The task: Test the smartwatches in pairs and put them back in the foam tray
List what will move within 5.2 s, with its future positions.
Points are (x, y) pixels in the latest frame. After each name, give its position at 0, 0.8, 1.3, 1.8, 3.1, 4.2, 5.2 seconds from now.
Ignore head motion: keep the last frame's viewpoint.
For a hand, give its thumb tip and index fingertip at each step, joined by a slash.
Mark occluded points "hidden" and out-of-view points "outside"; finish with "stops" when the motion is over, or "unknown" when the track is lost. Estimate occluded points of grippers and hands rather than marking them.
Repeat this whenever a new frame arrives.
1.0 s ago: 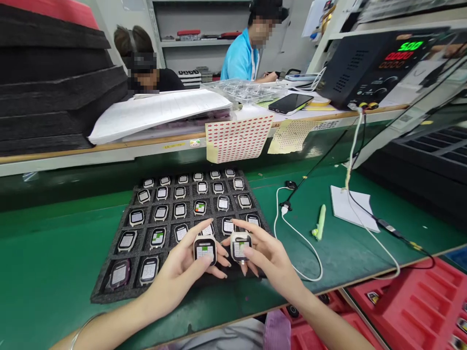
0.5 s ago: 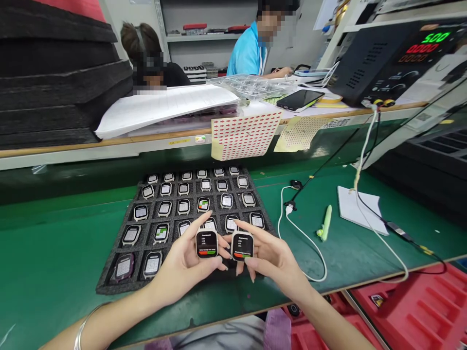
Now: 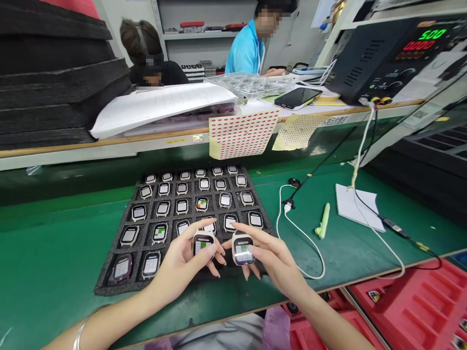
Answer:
silver smartwatch: (204, 245) (212, 249) (218, 255) (210, 256) stops
silver smartwatch: (243, 249) (253, 249) (259, 248) hidden hidden (263, 243) (263, 243)
silver smartwatch: hidden (178, 255) (178, 255) (178, 256) (186, 231) (194, 249) hidden
silver smartwatch: hidden (241, 250) (241, 250) (240, 248) (225, 239) (248, 294) hidden
left hand: (215, 243)/(216, 220) (227, 266)/(215, 219) (219, 261)/(225, 240) (181, 260)/(187, 243) (194, 250)/(197, 214) (200, 246)/(206, 219) unknown
right hand: (245, 245)/(232, 221) (256, 263)/(246, 222) (263, 255)/(252, 234) (243, 255)/(236, 243) (224, 233)/(219, 225) (259, 317)/(241, 240) unknown

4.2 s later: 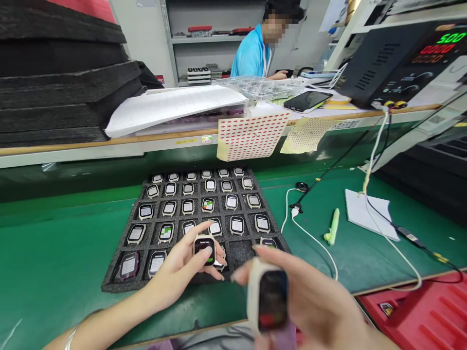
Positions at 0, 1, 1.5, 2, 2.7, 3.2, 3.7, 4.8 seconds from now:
silver smartwatch: (205, 250) hidden hidden (163, 252) (201, 248) (199, 244) (200, 248) (191, 257)
silver smartwatch: (269, 297) hidden hidden (245, 246) (239, 252) (237, 250) (238, 256) (233, 252)

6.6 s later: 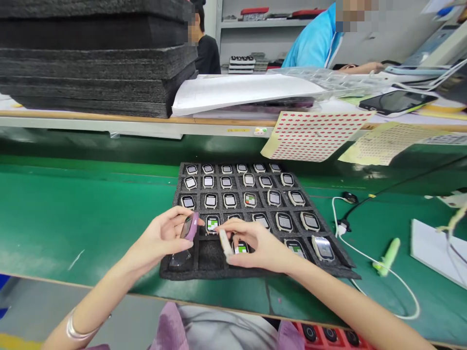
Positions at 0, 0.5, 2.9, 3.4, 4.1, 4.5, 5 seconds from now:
purple smartwatch: (190, 227) (214, 237) hidden hidden (225, 245) (232, 251) (229, 248)
silver smartwatch: (226, 244) (249, 243) hidden hidden (266, 247) (269, 252) (265, 254)
left hand: (195, 245)/(196, 217) (214, 254)/(222, 224) unknown
right hand: (227, 261)/(217, 236) (245, 247)/(238, 216) unknown

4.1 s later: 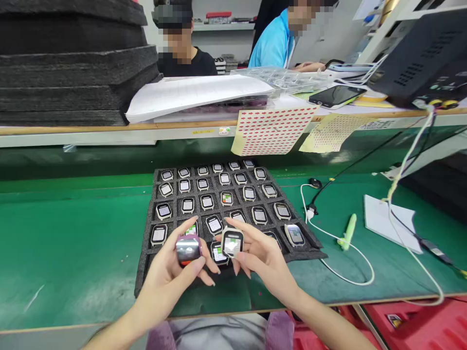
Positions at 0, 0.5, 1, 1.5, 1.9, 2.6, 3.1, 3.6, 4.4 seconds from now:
purple smartwatch: (188, 250) (200, 253) (198, 251) (196, 252) (192, 249) (166, 266) (161, 267) stops
silver smartwatch: (232, 243) (237, 247) (234, 249) (234, 253) (229, 253) (191, 257) stops
silver smartwatch: (158, 234) (158, 234) (158, 234) (158, 234) (158, 234) (158, 234) (156, 231) (157, 233) (185, 252)
silver smartwatch: (190, 228) (190, 228) (190, 228) (190, 228) (190, 228) (190, 228) (189, 226) (196, 230) (223, 243)
left hand: (203, 254)/(194, 215) (203, 252)/(205, 221) (210, 261)/(201, 218) (204, 248)/(203, 221) (203, 264)/(196, 218) (166, 272)/(167, 245) (153, 240)/(159, 225) (161, 238)/(161, 224) (200, 265)/(194, 240)
right hand: (234, 250)/(227, 218) (236, 244)/(228, 223) (234, 258)/(226, 224) (236, 256)/(224, 228) (226, 271)/(220, 228) (188, 265)/(181, 242) (191, 235)/(190, 221) (197, 242)/(192, 218) (223, 242)/(215, 226)

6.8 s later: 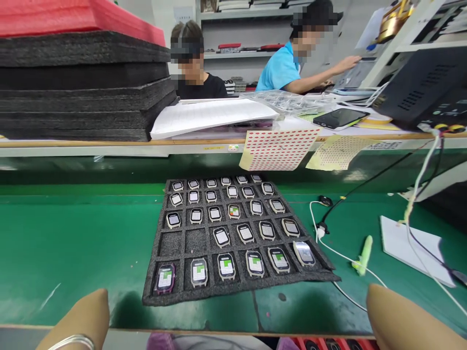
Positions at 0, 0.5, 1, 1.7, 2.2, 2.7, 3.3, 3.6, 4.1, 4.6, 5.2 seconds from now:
silver smartwatch: hidden hidden hidden (206, 271) (209, 268) (206, 267) (198, 265) (175, 253) (168, 253) (161, 253) (161, 253)
silver smartwatch: hidden hidden (236, 266) (237, 270) (242, 263) (239, 265) (222, 259) (187, 246) (190, 240) hidden hidden
black foam tray of watches: (228, 225) (228, 225) (228, 225) (228, 225) (228, 225) (228, 225) (228, 225) (228, 225) (228, 225) (228, 226) (223, 241)

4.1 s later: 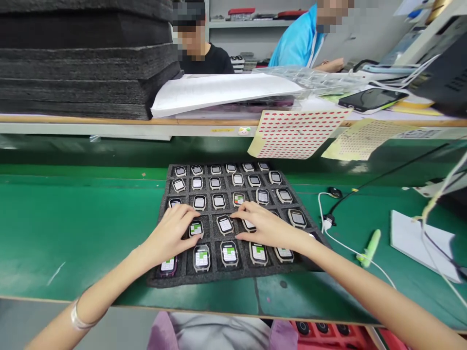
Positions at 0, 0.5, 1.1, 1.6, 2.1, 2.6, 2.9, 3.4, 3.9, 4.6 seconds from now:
silver smartwatch: (225, 225) (228, 226) (225, 221) (217, 226) (223, 239) (223, 239) (222, 240) (222, 246) stops
silver smartwatch: (249, 224) (247, 225) (248, 225) (253, 232) (263, 248) (265, 248) (263, 250) (269, 258) (272, 276) (271, 264)
black foam tray of watches: (233, 213) (234, 215) (230, 231) stops
left hand: (199, 233)/(201, 217) (228, 232)/(226, 222) (228, 236)/(229, 216) (222, 248)/(229, 214) (228, 232)/(234, 221) (224, 252)/(232, 221) (225, 249)/(230, 219) (225, 253)/(231, 223) stops
right hand: (241, 235)/(231, 218) (254, 233)/(246, 219) (249, 241)/(240, 213) (252, 233)/(245, 214) (269, 242)/(254, 227) (264, 243)/(255, 226) (259, 263)/(253, 228) (271, 253)/(257, 233) (265, 277)/(257, 248) (269, 253)/(256, 241)

